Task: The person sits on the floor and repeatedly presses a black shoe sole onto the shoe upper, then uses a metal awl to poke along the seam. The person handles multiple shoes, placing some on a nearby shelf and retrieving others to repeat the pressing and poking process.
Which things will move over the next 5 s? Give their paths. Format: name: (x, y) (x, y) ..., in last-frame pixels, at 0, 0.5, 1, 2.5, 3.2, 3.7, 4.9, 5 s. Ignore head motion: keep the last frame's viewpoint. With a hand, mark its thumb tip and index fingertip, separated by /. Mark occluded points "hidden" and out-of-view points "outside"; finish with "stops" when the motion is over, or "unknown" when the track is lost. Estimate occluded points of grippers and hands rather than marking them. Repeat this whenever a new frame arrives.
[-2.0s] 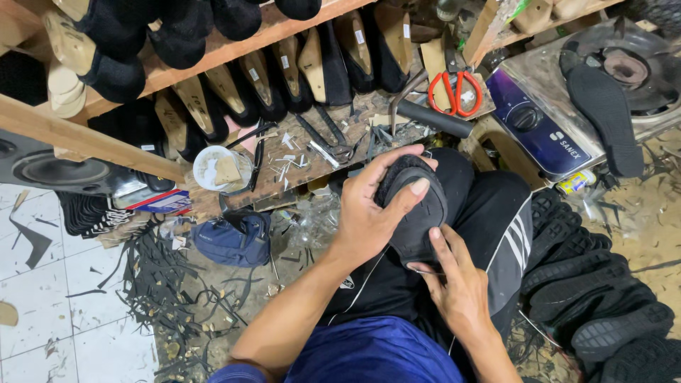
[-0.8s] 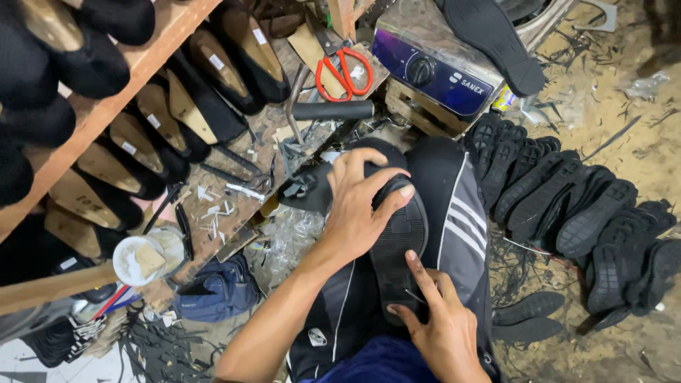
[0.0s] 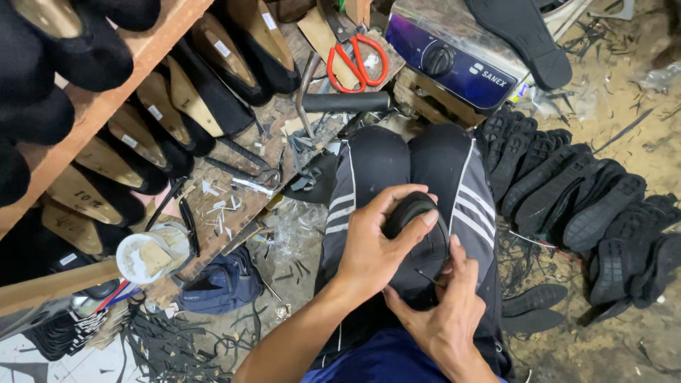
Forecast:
black rubber sole: (419, 253) (422, 264) (416, 262) (340, 196) (346, 211) (344, 227) (414, 252) (412, 251)
black shoe upper on a wooden last: (406, 218) (411, 228) (404, 228) hidden hidden (356, 209) hidden hidden
thin metal awl: (429, 278) (430, 293) (422, 290) hidden (411, 297) (409, 303) (422, 300) (418, 301)
left hand: (434, 218)/(426, 193) (441, 237)/(435, 206) (428, 232)/(424, 205) (272, 124)/(275, 114) (279, 136)/(284, 118) (277, 162)/(282, 141) (432, 198)/(428, 182) (427, 200)/(424, 186)
right hand: (391, 292)/(459, 238) (393, 294)/(461, 243) (383, 294)/(452, 245) (383, 263)/(386, 236) (387, 277)/(389, 254) (386, 288)/(391, 264) (403, 299)/(421, 249) (400, 299)/(421, 248)

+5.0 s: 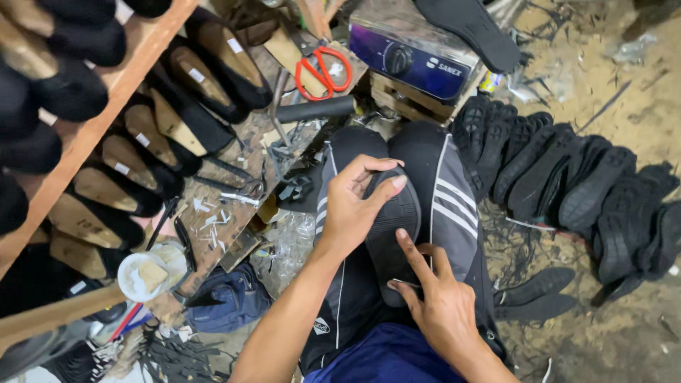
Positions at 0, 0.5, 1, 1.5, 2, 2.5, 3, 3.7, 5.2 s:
black rubber sole: (394, 234) (391, 223) (398, 222) (405, 206) (432, 177) (436, 175) (433, 167) (436, 164) (432, 224)
thin metal awl: (408, 284) (404, 265) (410, 262) (482, 257) hidden hidden hidden hidden hidden
left hand: (399, 182)/(395, 169) (404, 169)/(394, 144) (387, 231)/(396, 188) (409, 228)/(411, 188) (482, 264)/(488, 216) (493, 266)/(498, 228) (496, 264)/(503, 233) (495, 255)/(504, 235) (468, 238)/(475, 205)
right hand: (391, 285)/(403, 231) (389, 279)/(397, 213) (394, 278)/(408, 215) (449, 235)/(453, 223) (390, 261)/(384, 252) (417, 251)/(406, 244) (417, 204)/(423, 169) (395, 237)/(399, 231) (418, 222)/(414, 217)

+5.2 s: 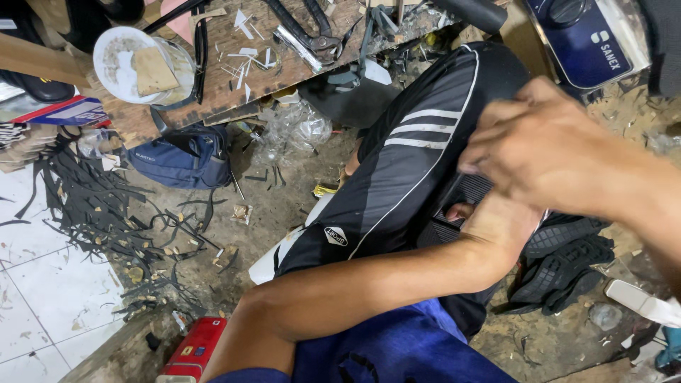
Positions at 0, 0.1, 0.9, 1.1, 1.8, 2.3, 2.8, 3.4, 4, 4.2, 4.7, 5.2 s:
black rubber sole: (466, 194) (469, 187) (508, 157) (525, 148) (601, 125) (626, 160) (618, 220) (592, 248) (548, 248) stops
thin metal awl: hidden hidden hidden hidden (610, 96) (616, 128) hidden hidden (475, 249) hidden hidden hidden
left hand: (496, 223)/(519, 199) (487, 207)/(523, 184) (513, 196)/(533, 156) (511, 192)/(528, 159) (497, 189)/(522, 160) (485, 187)/(510, 160) (489, 182)/(509, 159) (474, 189)/(509, 169) (433, 203)/(494, 168) (440, 194)/(511, 166) (426, 210)/(498, 166) (436, 190)/(507, 164)
right hand: (503, 187)/(492, 180) (513, 176)/(486, 157) (539, 123)/(526, 116) (545, 111)/(540, 103) (593, 102)/(573, 102) (601, 131)/(584, 131) (548, 188)/(549, 182) (492, 240)/(500, 235) (466, 260)/(471, 254) (455, 269)/(459, 265) (449, 269)/(455, 265) (467, 250)/(475, 248)

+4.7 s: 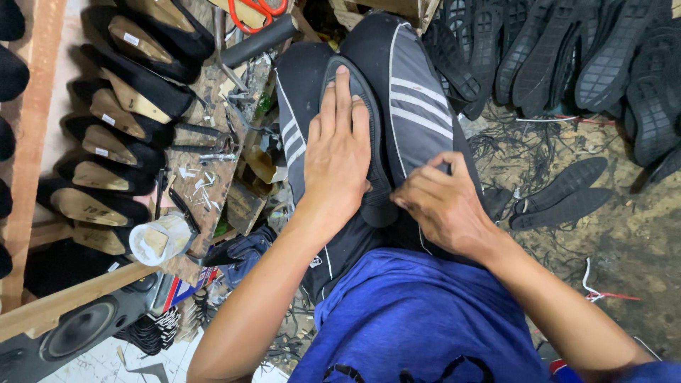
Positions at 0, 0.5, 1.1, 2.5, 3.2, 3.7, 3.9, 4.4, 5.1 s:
black rubber sole: (364, 144) (361, 141) (350, 129) (352, 106) (357, 143) (226, 154) stops
black shoe upper on a wooden last: hidden hidden hidden (350, 142) (239, 124) (239, 122) (244, 124) (233, 135) (232, 144)
thin metal awl: hidden hidden hidden hidden hidden hidden (387, 119) (359, 142) (355, 167)
left hand: (357, 174)/(355, 102) (348, 155)/(354, 95) (357, 180)/(355, 98) (316, 97)/(336, 86) (153, 98)/(182, 63) (163, 106)/(163, 88) (167, 102)/(163, 87) (151, 125)/(141, 93) (147, 136)/(137, 99)
right hand: (402, 203)/(396, 197) (393, 178)/(388, 174) (359, 66)/(367, 67) (386, 196)/(417, 111) (424, 183)/(440, 125) (394, 122)/(380, 132) (394, 89)/(367, 127) (346, 145)/(335, 143) (339, 168)/(320, 162)

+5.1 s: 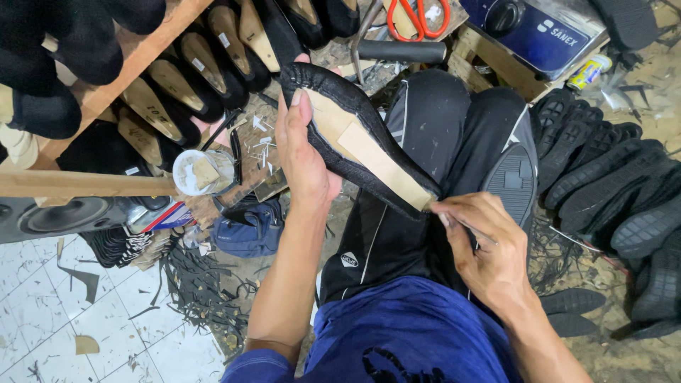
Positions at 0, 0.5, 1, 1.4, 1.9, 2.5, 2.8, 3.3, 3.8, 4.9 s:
black shoe upper on a wooden last: (360, 144) (375, 150) (374, 148) (354, 140) (346, 138) (330, 151) (326, 162) (317, 170) (319, 172) (326, 166)
thin metal awl: (468, 227) (445, 196) (436, 194) (501, 199) (456, 214) (474, 216) (455, 226) (410, 231) (408, 232) (418, 206)
left hand: (299, 99)/(301, 58) (334, 110)/(335, 69) (340, 110)/(342, 71) (285, 91)/(293, 53) (276, 85)/(290, 55) (253, 99)/(278, 66) (247, 116)/(268, 76) (244, 142)/(262, 100) (247, 148)/(264, 105) (252, 139)/(262, 99)
right hand: (447, 218)/(437, 205) (427, 188)/(407, 171) (424, 192)/(408, 177) (482, 194)/(465, 183) (446, 208)/(440, 200) (461, 207)/(450, 202) (443, 219)/(430, 213) (402, 228)/(389, 215) (397, 229)/(387, 213) (388, 236)/(406, 187)

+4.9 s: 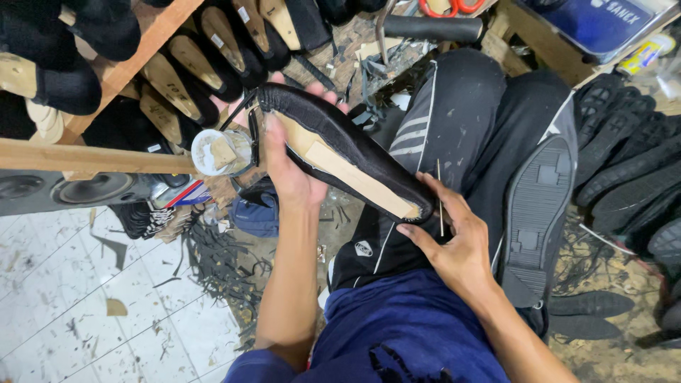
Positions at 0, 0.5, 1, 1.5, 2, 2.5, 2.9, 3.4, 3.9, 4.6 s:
black rubber sole: (534, 221) (526, 213) (533, 175) (416, 150) (384, 199) (328, 222) (335, 213) (306, 153) (320, 151) (350, 120)
black shoe upper on a wooden last: (345, 152) (373, 115) (390, 107) (395, 125) (375, 142) (377, 136) (367, 138) (358, 120) (354, 131) (358, 138)
left hand: (268, 121)/(280, 78) (341, 79)/(334, 55) (306, 87)/(350, 43) (316, 117)/(377, 65) (325, 142)/(383, 89) (399, 162)/(380, 98) (384, 156)/(370, 100) (290, 87)/(306, 64) (280, 95)/(307, 79) (314, 72)/(315, 62)
right hand: (406, 228)/(429, 177) (518, 241)/(572, 212) (537, 224)/(555, 167) (442, 215)/(491, 126) (418, 225)/(464, 163) (404, 226)/(450, 170) (396, 227)/(439, 166) (372, 203)/(375, 161) (375, 203)/(378, 166) (416, 176)/(422, 134)

